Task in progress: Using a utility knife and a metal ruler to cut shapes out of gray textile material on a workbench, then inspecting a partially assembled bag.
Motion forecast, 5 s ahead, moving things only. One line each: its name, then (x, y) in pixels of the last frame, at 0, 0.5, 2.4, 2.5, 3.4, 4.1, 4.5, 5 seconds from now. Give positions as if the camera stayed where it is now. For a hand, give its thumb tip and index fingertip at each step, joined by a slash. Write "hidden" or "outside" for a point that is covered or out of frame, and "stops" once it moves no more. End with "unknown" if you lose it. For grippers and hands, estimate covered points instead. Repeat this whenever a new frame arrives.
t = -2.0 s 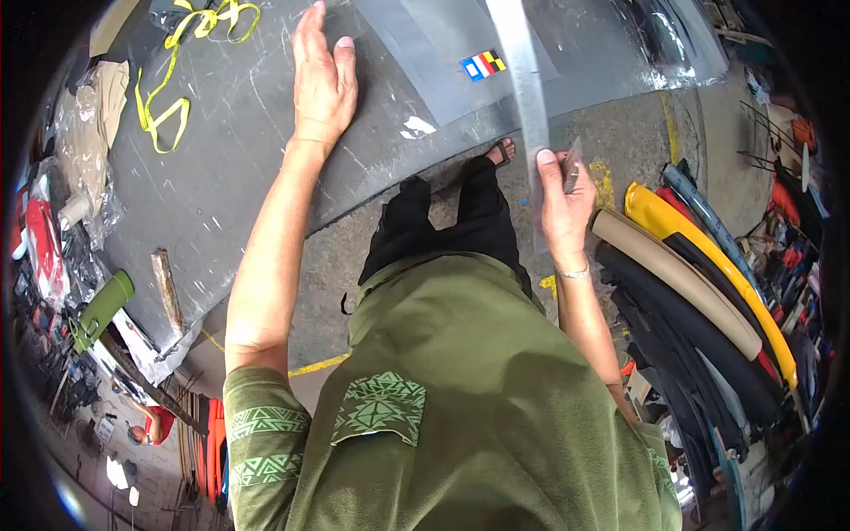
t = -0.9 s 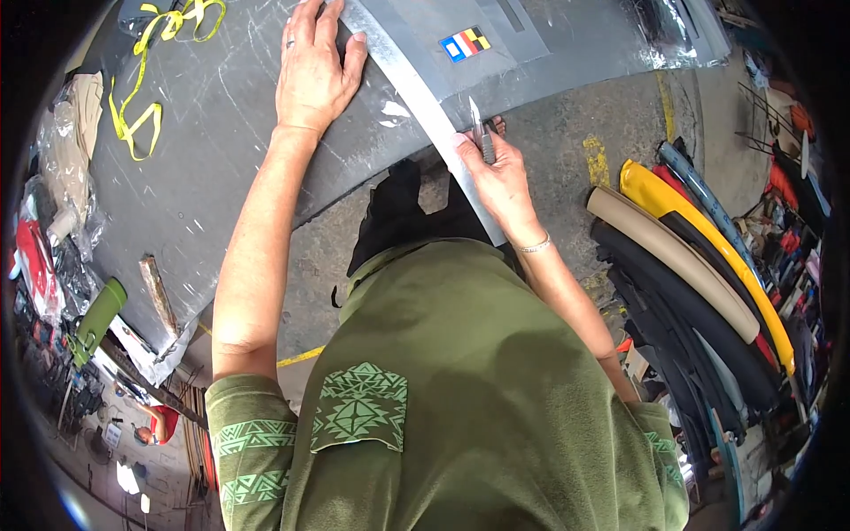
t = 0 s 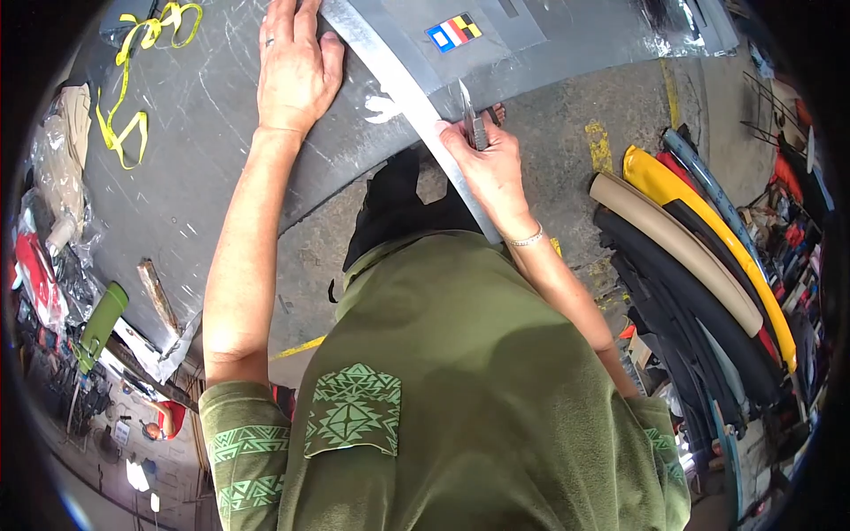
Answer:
long metal ruler: (396, 77) (396, 76) (396, 78) (396, 78) (399, 81) (390, 73) (367, 46) (364, 41)
utility knife: (473, 119) (472, 121) (473, 124) (472, 123) (475, 123) (476, 131) (480, 142) (479, 140)
left hand: (333, 39)/outside (353, 36)/outside (386, 64)/(339, 8) (385, 65)/(339, 9) unknown

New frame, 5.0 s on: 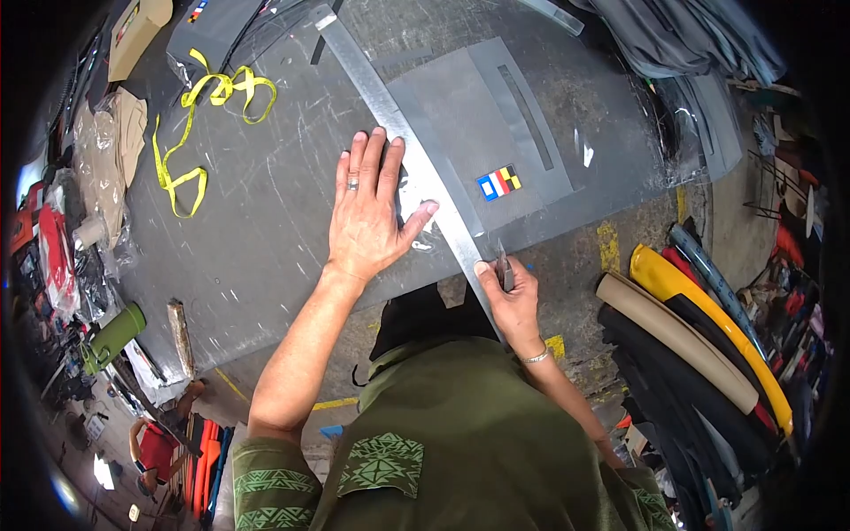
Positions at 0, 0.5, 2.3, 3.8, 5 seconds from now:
long metal ruler: (420, 165) (420, 165) (422, 166) (443, 205) (439, 204)
utility knife: (505, 268) (504, 271) (506, 268) (501, 243) (496, 245)
right hand: (482, 264)/(489, 275) (483, 265)/(490, 278) (482, 267)/(491, 274) (476, 251)/(480, 262) (473, 257)/(477, 260)

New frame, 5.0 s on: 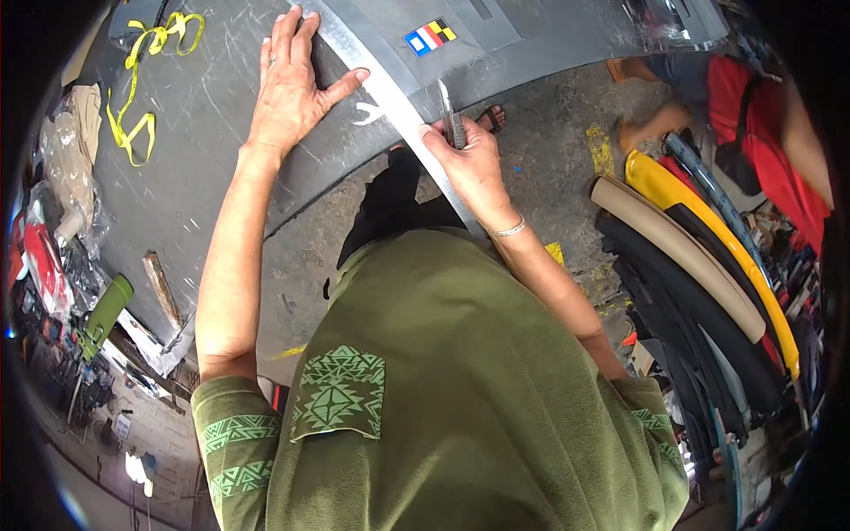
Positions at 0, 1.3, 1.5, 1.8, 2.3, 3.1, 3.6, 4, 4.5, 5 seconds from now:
long metal ruler: (379, 81) (381, 84) (380, 84) (381, 83) (382, 84) (384, 83) (382, 79) (381, 76) (384, 67) (371, 49)
utility knife: (452, 118) (455, 120) (455, 119) (456, 119) (456, 118) (458, 119) (457, 118) (457, 114) (541, 159) (570, 214)
right hand: (426, 132)/(433, 136) (427, 135)/(436, 141) (427, 132)/(436, 142) (430, 132)/(438, 142) (431, 132)/(439, 142) (433, 133)/(443, 142) (435, 131)/(443, 139) (436, 132)/(443, 138) (531, 158)/(533, 174) (563, 221)/(566, 228)

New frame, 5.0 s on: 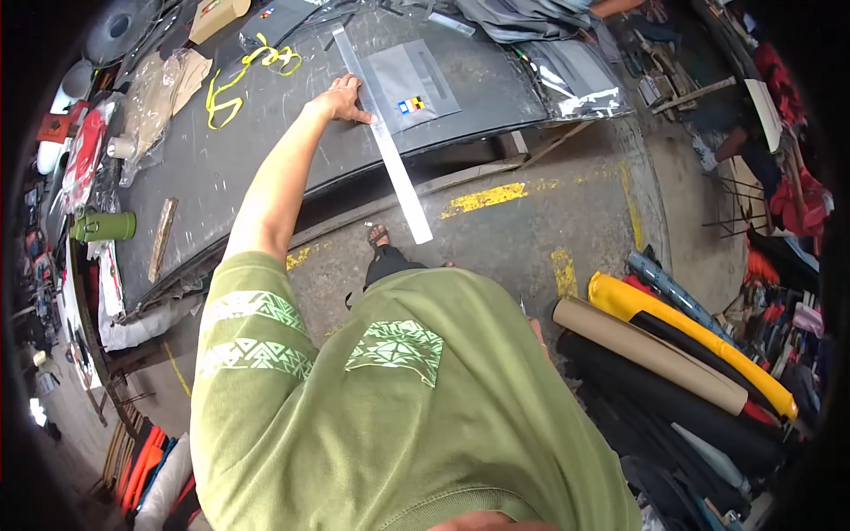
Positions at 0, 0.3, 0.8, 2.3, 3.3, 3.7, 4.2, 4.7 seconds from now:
utility knife: (523, 309) (529, 294) (529, 305) (374, 92) (373, 91) (375, 96) (380, 115) (396, 140)
right hand: (516, 315)/(520, 324) (524, 298)/(524, 309) (521, 309)/(523, 317) (385, 105)/(383, 81) (383, 106)/(379, 80) (387, 111)/(380, 86) (395, 133)/(390, 105) (408, 156)/(402, 128)

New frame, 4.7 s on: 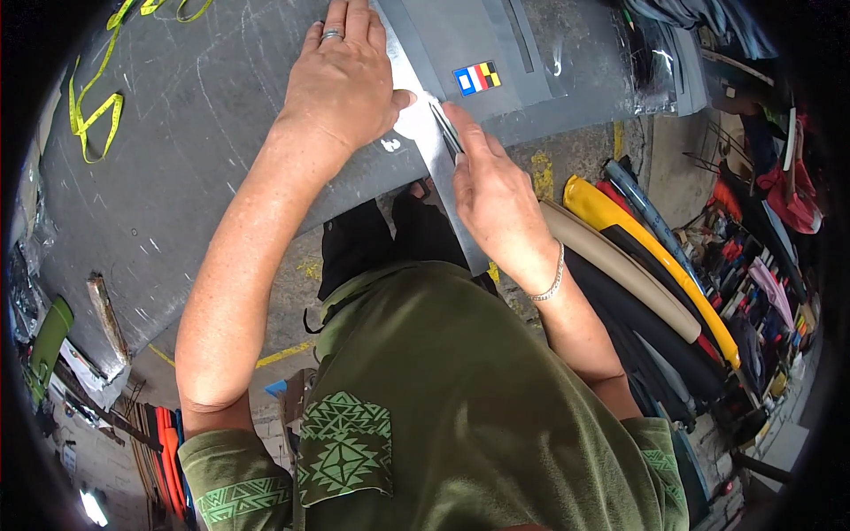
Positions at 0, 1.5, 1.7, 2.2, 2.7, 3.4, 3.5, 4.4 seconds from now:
utility knife: (446, 129) (441, 75) (422, 78) (425, 81) (427, 82) hidden hidden (447, 43)
right hand: (470, 163)/(459, 108) outside outside/(397, 4) outside outside (395, 13)/outside (397, 12)/outside outside

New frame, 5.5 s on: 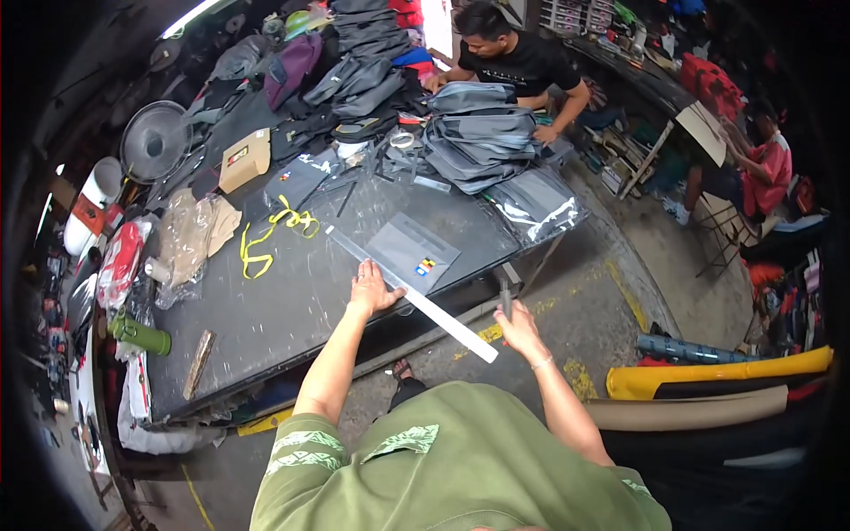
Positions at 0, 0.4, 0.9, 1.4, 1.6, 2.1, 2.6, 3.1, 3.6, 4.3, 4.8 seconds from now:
long metal ruler: (409, 292) (405, 292) (484, 278) (472, 258) (469, 260) (432, 277) (388, 295) stops
utility knife: (506, 300) (527, 325) (554, 357) (499, 336) (496, 339) (464, 336) (427, 344) (419, 328) (422, 322) stops
gray fabric panel with flag patch: (412, 252) (412, 252) (409, 261) (392, 247) (388, 249) (400, 253) stops
left hand: (409, 293)/(374, 261) (407, 296)/(375, 272) (384, 279)/(381, 253) (390, 286)/(380, 265) (371, 278)/(362, 257) (387, 286)/(379, 257) (374, 276)/(364, 252) (385, 280)/(371, 250) unknown
right hand: (500, 314)/(505, 310) (467, 322)/(474, 318) (543, 353)/(552, 360) (487, 336)/(486, 351) (483, 336)/(481, 352) (449, 337)/(451, 349) (418, 344)/(428, 348) (408, 330)/(413, 339) (408, 326)/(410, 333) stops

